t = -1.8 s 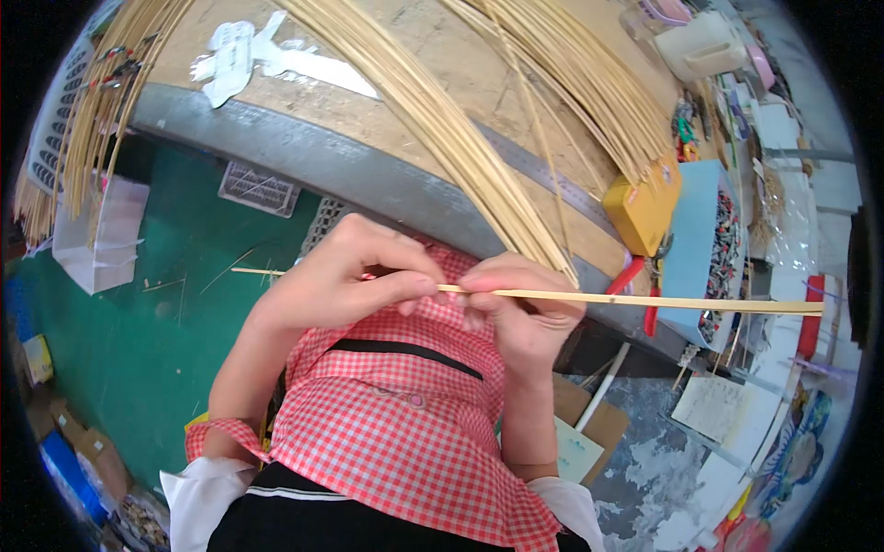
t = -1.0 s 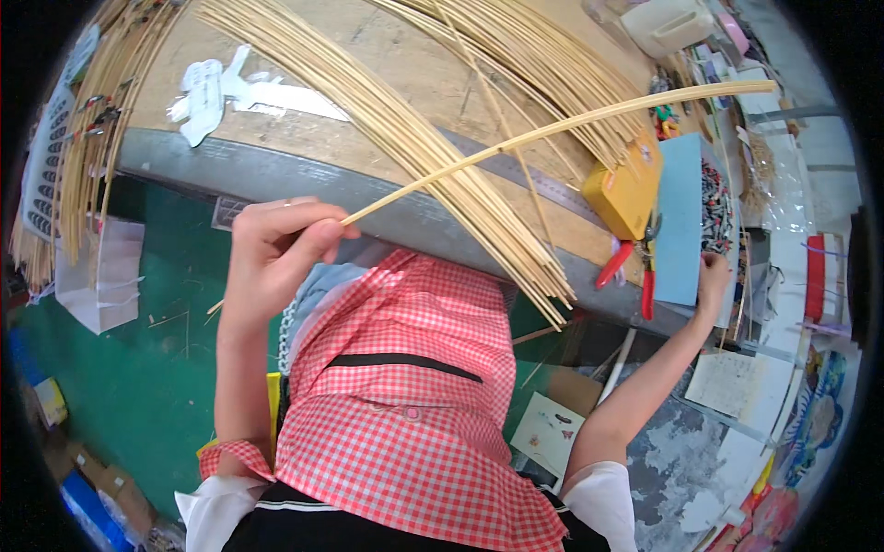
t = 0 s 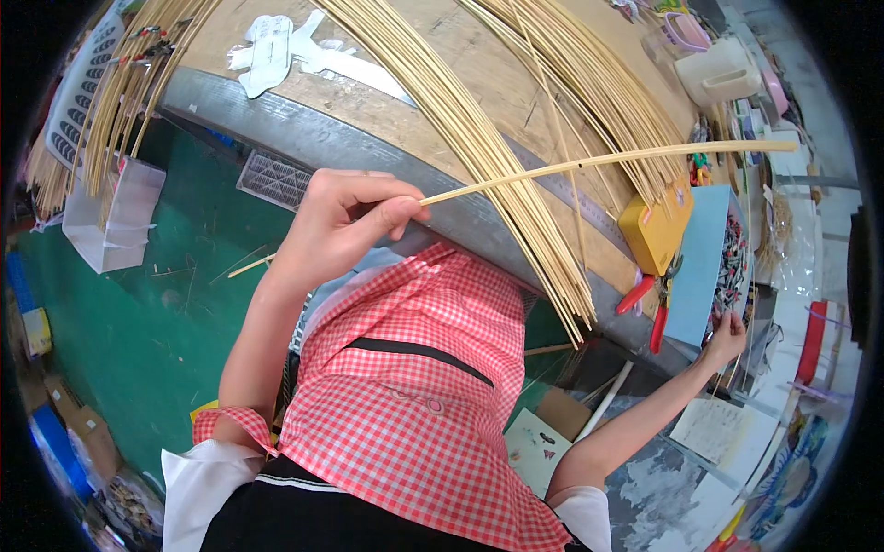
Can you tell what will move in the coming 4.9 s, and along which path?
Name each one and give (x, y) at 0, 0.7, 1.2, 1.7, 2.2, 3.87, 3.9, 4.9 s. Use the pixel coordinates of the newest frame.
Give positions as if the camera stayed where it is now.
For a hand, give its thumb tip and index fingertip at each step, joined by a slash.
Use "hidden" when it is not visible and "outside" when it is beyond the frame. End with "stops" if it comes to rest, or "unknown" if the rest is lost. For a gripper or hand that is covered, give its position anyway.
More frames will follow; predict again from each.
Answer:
bunch of thin bamboo strips: (456, 192) (465, 202) (491, 232) (495, 249) (486, 273) (436, 208) (438, 207) (432, 212)
small metal clip with red tip: hidden hidden (491, 251) (486, 269) hidden hidden hidden hidden
small gray metal clip: hidden (268, 274) (293, 275) (296, 281) (262, 288) hidden hidden hidden
left hand: (413, 204)/(422, 214) (427, 211)/(431, 216) (459, 238)/(462, 232) (462, 254)/(468, 252) (456, 273)/(470, 240) (414, 230)/(404, 240) stops
right hand: (728, 313)/(730, 309) (715, 307)/(726, 285) (494, 268)/(495, 233) (539, 258)/(542, 227) (445, 262)/(436, 255) (706, 306)/(708, 304) stops

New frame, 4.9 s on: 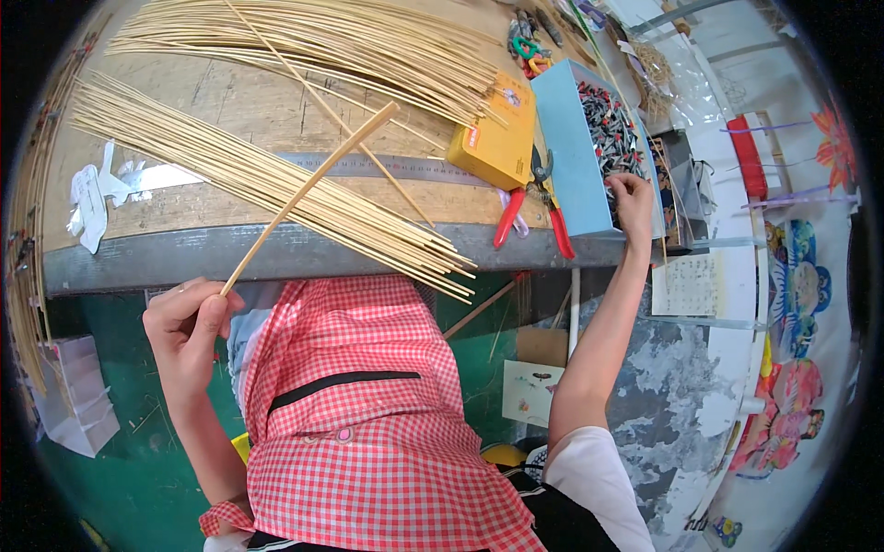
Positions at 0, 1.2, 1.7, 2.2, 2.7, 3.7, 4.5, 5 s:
bunch of thin bamboo strips: (238, 272) (250, 278) (255, 300) (275, 322) (287, 252) hidden hidden hidden
bunch of long bamboo strips: hidden hidden hidden hidden hidden hidden (336, 81) (344, 43)
small gray metal clip: hidden (335, 257) (304, 276) (329, 317) (530, 237) hidden hidden hidden
small gray metal clip: hidden (149, 404) (150, 402) (149, 393) (129, 340) hidden hidden hidden
left hand: (226, 293)/(234, 303) (246, 285)/(253, 288) (270, 290)/(273, 284) (298, 314)/(303, 314) (102, 298)/(109, 289) unknown
right hand: (611, 178)/(609, 178) (338, 267)/(321, 235) (310, 288)/(292, 266) (353, 276)/(345, 251) (618, 190)/(601, 182) (531, 167)/(519, 157) (358, 88)/(361, 85) (417, 69)/(418, 68)

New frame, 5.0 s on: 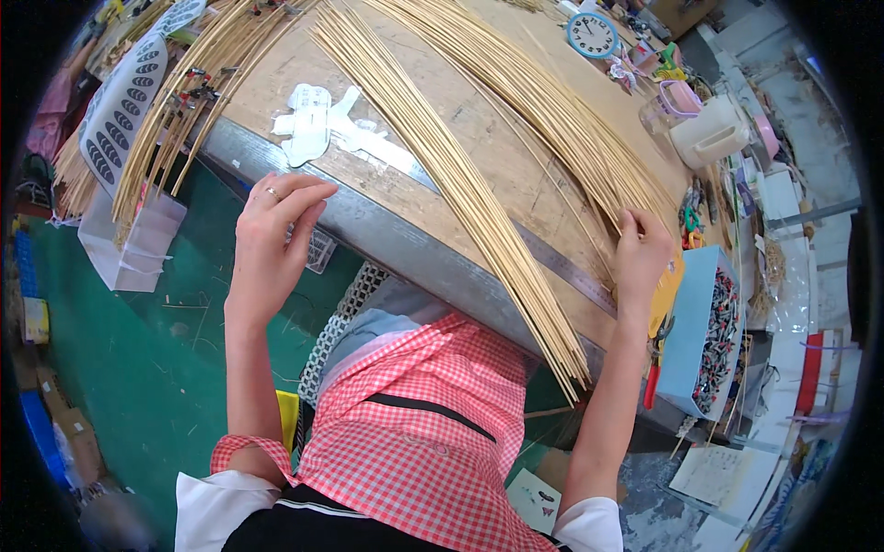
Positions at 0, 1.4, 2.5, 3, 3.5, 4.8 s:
bunch of long bamboo strips: (587, 159) (392, 226) (373, 222) (387, 226) (385, 232) (533, 300)
left hand: (315, 202)/(328, 186) (403, 235)/(418, 233) (382, 228)/(396, 232) (403, 236)/(416, 234) (397, 242)/(410, 244) (507, 309)/(519, 293)
right hand: (628, 214)/(628, 213) (489, 349)/(494, 343) (514, 284)/(520, 279) (494, 341)/(502, 339) (473, 351)/(482, 343) (546, 295)/(547, 291)

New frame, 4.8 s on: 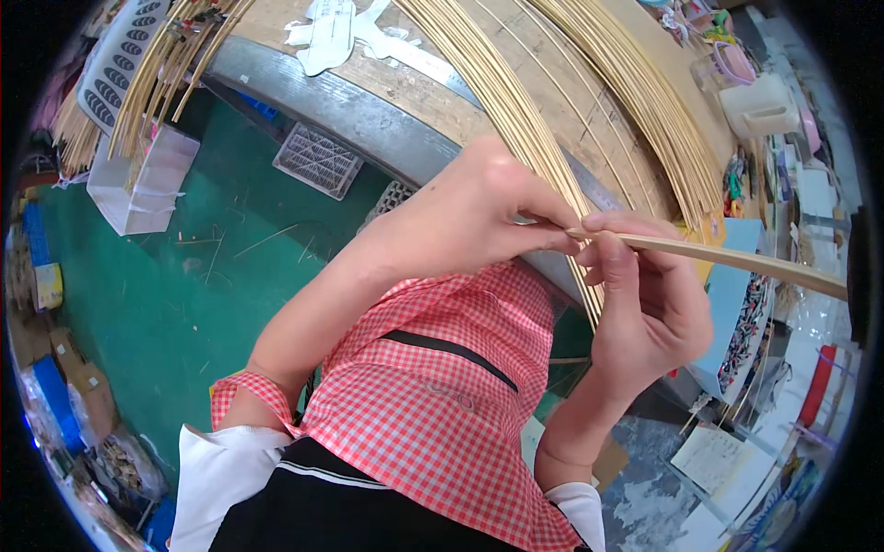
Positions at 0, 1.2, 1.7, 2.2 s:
bunch of long bamboo strips: (594, 236) (543, 188) stops
left hand: (559, 243)/(576, 226) (491, 207)/(499, 209) stops
right hand: (614, 231)/(616, 226) (743, 342)/(745, 345) (742, 347)/(742, 347) (629, 264)/(624, 244)

